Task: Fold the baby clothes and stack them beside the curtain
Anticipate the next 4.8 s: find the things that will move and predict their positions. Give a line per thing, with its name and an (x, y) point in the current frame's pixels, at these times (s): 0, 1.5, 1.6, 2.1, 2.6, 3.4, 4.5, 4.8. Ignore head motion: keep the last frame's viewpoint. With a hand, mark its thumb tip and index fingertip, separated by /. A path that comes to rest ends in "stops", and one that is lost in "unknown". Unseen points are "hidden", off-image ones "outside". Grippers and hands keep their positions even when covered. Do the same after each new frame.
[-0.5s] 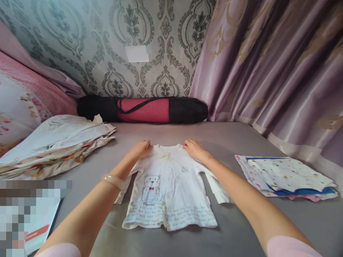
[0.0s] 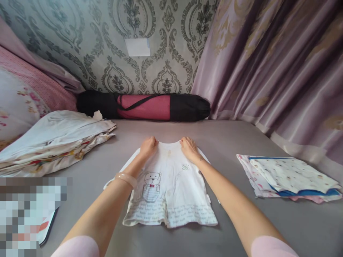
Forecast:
white baby shirt with bear print: (169, 183) (166, 172) (167, 171) (167, 170) (173, 174) (170, 174) (173, 171) (176, 172)
left hand: (157, 142)/(156, 143) (188, 188)/(192, 182) (192, 191)/(197, 184) (194, 181)/(194, 181) (187, 147)/(192, 146) (191, 146)/(191, 145) (230, 149)/(223, 156) (239, 157)/(234, 157)
right hand: (181, 142)/(181, 142) (219, 184)/(219, 178) (222, 183)/(219, 176) (241, 175)/(230, 170) (235, 170)/(230, 169) (234, 158)/(231, 155) (238, 151)/(238, 152) (232, 146)/(228, 152)

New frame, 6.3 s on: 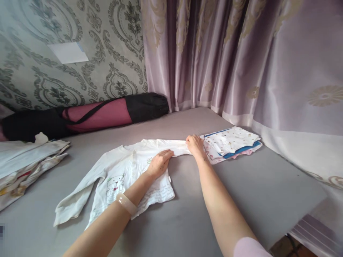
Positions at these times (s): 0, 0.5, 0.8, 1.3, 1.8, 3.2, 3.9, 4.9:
white baby shirt with bear print: (133, 175) (132, 176) (133, 176) (135, 173) (135, 171) (141, 170) (128, 172) (140, 172)
left hand: (170, 157)/(176, 155) (168, 158)/(177, 156) (168, 160)/(178, 157) (166, 161)/(176, 156) (176, 164)/(176, 157) (102, 199)/(111, 184) (57, 199)/(59, 195) (52, 192)/(48, 199)
right hand: (188, 141)/(186, 141) (178, 142)/(174, 141) (170, 145)/(171, 141) (184, 144)/(183, 138) (151, 148)/(152, 142) (156, 139)/(155, 137) (103, 200)/(102, 203) (101, 155)/(99, 156)

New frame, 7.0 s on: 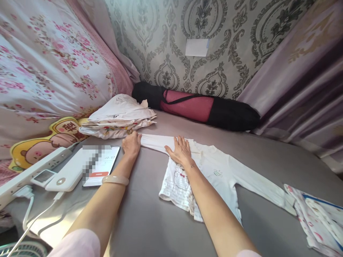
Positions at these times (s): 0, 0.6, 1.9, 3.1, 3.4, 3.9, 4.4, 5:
left hand: (140, 135)/(138, 136) (138, 136)/(134, 136) (169, 200)/(165, 183) (160, 192)/(162, 186) (162, 198)/(165, 183) (190, 213)/(190, 211) (198, 215)/(198, 213) (198, 217)/(205, 214)
right hand: (166, 146)/(175, 138) (173, 140)/(175, 135) (238, 220)/(243, 230) (243, 235)/(240, 229) (246, 228)/(247, 235) (202, 222)/(202, 222) (211, 208)/(205, 205) (211, 212)/(202, 209)

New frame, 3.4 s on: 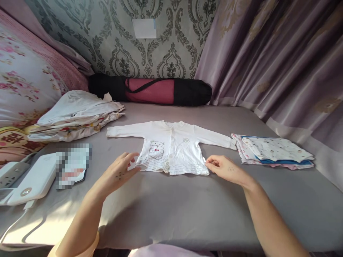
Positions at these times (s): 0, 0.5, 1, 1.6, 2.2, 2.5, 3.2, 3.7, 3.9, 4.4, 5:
left hand: (140, 167)/(142, 157) (166, 169)/(166, 169) (171, 168)/(173, 169) (170, 169)/(176, 166) (171, 171)/(176, 171) (170, 171)/(171, 173) (168, 168)/(168, 173) (156, 158)/(156, 162) (141, 154)/(141, 157) (142, 157)/(139, 161) (139, 162)/(133, 171)
right hand: (204, 164)/(206, 168) (175, 172)/(175, 172) (177, 159)/(175, 160) (179, 162)/(174, 164) (180, 151)/(176, 140) (181, 170)/(174, 155) (181, 151)/(178, 142) (180, 176)/(173, 160) (182, 196)/(174, 173) (158, 140)/(155, 137) (147, 145)/(152, 135)

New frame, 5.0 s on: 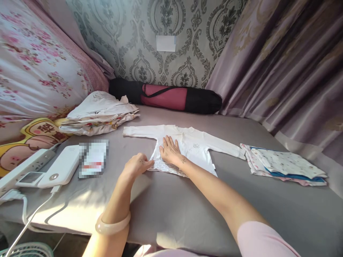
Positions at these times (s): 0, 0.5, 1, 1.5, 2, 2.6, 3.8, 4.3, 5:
left hand: (154, 162)/(148, 170) (144, 153)/(141, 162) (147, 150)/(144, 156) (160, 159)/(165, 155) unknown
right hand: (160, 146)/(164, 138) (149, 160)/(155, 148) (136, 176)/(147, 158) (167, 167)/(165, 156) (169, 181)/(160, 170) (181, 165)/(180, 152) (200, 141)/(197, 147) (196, 127)/(192, 129) (194, 127)/(193, 127)

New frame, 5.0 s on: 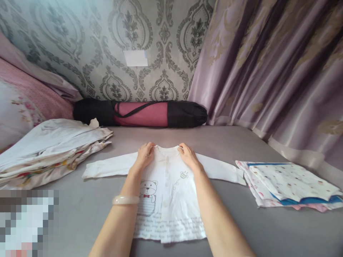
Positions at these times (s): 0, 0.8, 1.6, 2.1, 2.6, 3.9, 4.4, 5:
left hand: (152, 148)/(155, 146) (152, 149)/(149, 149) (151, 150)/(143, 151) (152, 149)/(145, 147) (142, 138)/(140, 137) (193, 163)/(194, 156) (201, 171)/(194, 156) (202, 175)/(197, 155)
right hand: (179, 148)/(178, 147) (180, 148)/(180, 147) (170, 154)/(178, 147) (169, 154)/(178, 147) (195, 146)/(192, 144) (236, 152)/(235, 151) (234, 149)/(235, 149) (209, 147)/(210, 145)

